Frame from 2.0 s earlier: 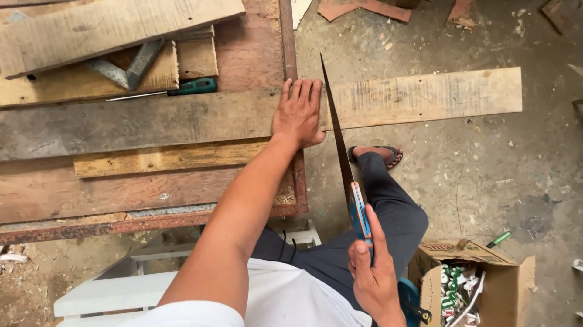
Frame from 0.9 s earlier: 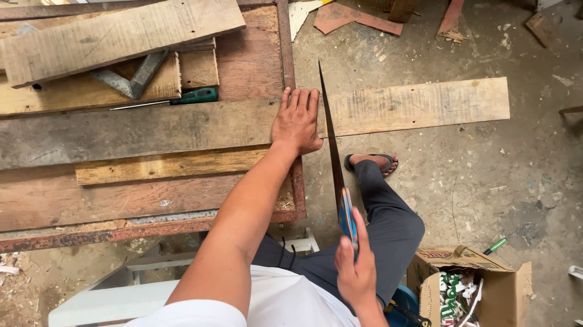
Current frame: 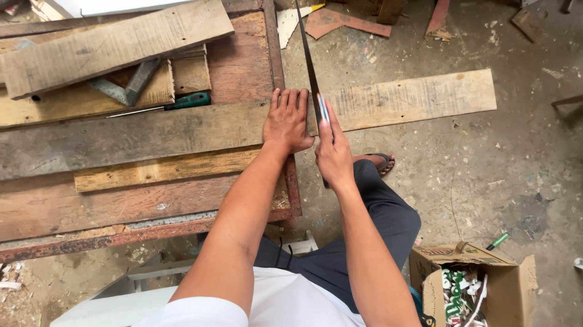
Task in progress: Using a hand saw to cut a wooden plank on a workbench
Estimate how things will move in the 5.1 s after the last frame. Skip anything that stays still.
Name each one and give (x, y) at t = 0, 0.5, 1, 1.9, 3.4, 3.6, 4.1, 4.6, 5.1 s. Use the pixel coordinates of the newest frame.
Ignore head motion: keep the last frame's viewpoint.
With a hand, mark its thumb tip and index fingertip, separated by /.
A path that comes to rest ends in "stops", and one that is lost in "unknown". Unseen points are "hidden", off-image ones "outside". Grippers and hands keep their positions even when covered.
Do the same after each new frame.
hand saw with blue handle: (314, 87) (327, 169) (317, 107) (325, 163) (316, 101) stops
right hand: (321, 121)/(323, 102) (339, 219)/(340, 195) (325, 151)/(329, 132) (337, 213)/(336, 187) (327, 145)/(328, 125) (327, 145)/(328, 126) (324, 144)/(327, 124) (323, 142)/(327, 122) (326, 138)/(327, 117)

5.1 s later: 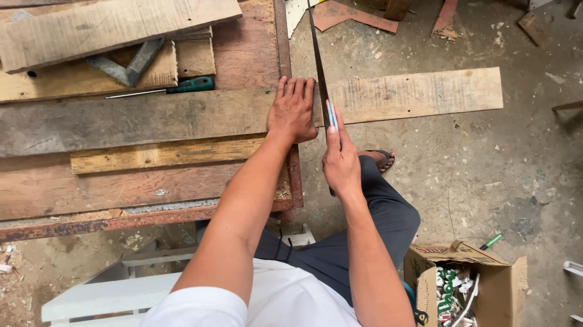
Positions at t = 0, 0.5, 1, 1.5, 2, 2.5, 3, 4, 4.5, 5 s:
hand saw with blue handle: (323, 91) (331, 157) (327, 129) (324, 101) (329, 142) (323, 83) (323, 85) (320, 75) (338, 175) (318, 73)
right hand: (334, 130)/(335, 109) (342, 207)/(344, 184) (339, 176)/(338, 156) (332, 146)/(336, 126) (340, 194)/(339, 172) (337, 117)/(335, 104) (331, 119)/(336, 97) (329, 104)/(334, 82) (350, 244)/(360, 217) (328, 111)/(333, 92)

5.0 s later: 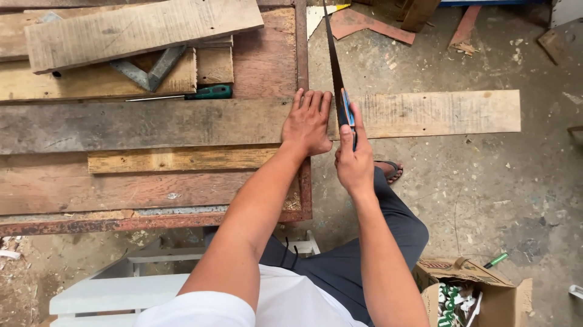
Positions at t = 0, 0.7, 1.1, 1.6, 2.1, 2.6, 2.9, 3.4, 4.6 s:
hand saw with blue handle: (338, 89) (343, 139) (338, 89) (342, 174) (342, 115) (342, 158) (343, 121) (345, 182) (340, 111)
right hand: (346, 128)/(352, 108) (348, 202)/(356, 175) (343, 133)/(351, 103) (346, 222)/(351, 199) (343, 154)/(351, 134) (345, 204)/(351, 182) (347, 162)/(354, 142) (351, 232)/(353, 207) (340, 153)/(348, 133)

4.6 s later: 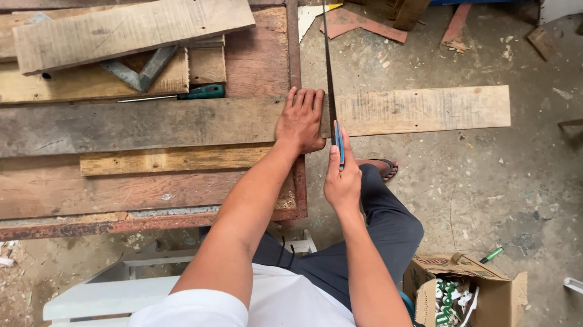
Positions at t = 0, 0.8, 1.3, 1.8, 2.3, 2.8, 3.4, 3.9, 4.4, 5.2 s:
hand saw with blue handle: (332, 107) (335, 134) (333, 99) (336, 131) (338, 124) (337, 96) (339, 112) (337, 92) (340, 184) (337, 150)
right hand: (332, 148)/(340, 129) (337, 176)/(343, 155) (339, 142)/(353, 111) (343, 194)/(349, 166) (346, 182)/(351, 154) (340, 153)/(347, 125) (343, 166)/(349, 141) (336, 133)/(348, 104) (342, 236)/(352, 212) (335, 199)/(347, 176)

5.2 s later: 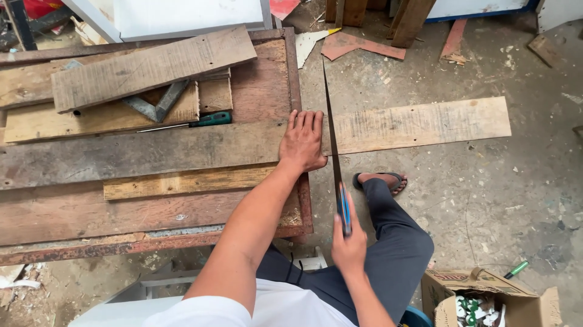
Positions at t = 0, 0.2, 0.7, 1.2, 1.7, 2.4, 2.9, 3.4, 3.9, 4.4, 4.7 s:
hand saw with blue handle: (336, 167) (334, 140) (334, 142) (341, 192) (336, 153) (328, 108) (328, 122) (349, 209) (332, 109) (341, 178) (342, 177)
right hand: (337, 214)/(348, 191) (334, 189)/(345, 166) (336, 189)/(346, 166) (340, 246)/(352, 224) (338, 202)/(350, 177) (325, 153)/(336, 124) (335, 169)/(343, 144) (362, 276)/(374, 252) (340, 124)/(339, 106) (358, 248)/(355, 222) (359, 242)/(359, 216)

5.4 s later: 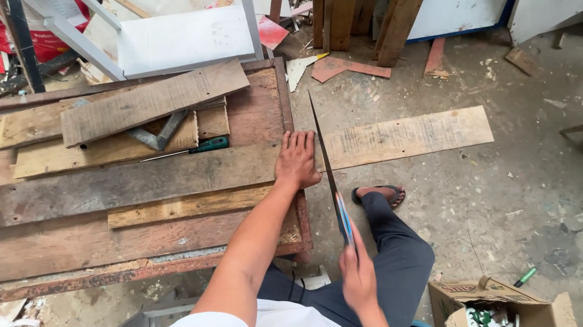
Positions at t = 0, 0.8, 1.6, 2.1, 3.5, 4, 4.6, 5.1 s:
hand saw with blue handle: (332, 183) (317, 121) (322, 137) (316, 125) (328, 175) (338, 207) (319, 140) (343, 233)
right hand: (350, 247)/(350, 220) (332, 165)/(330, 151) (340, 186)/(338, 171) (330, 162)/(333, 141) (339, 218)/(340, 197) (351, 260)/(349, 237) (327, 178)/(332, 160) (354, 286)/(361, 265)

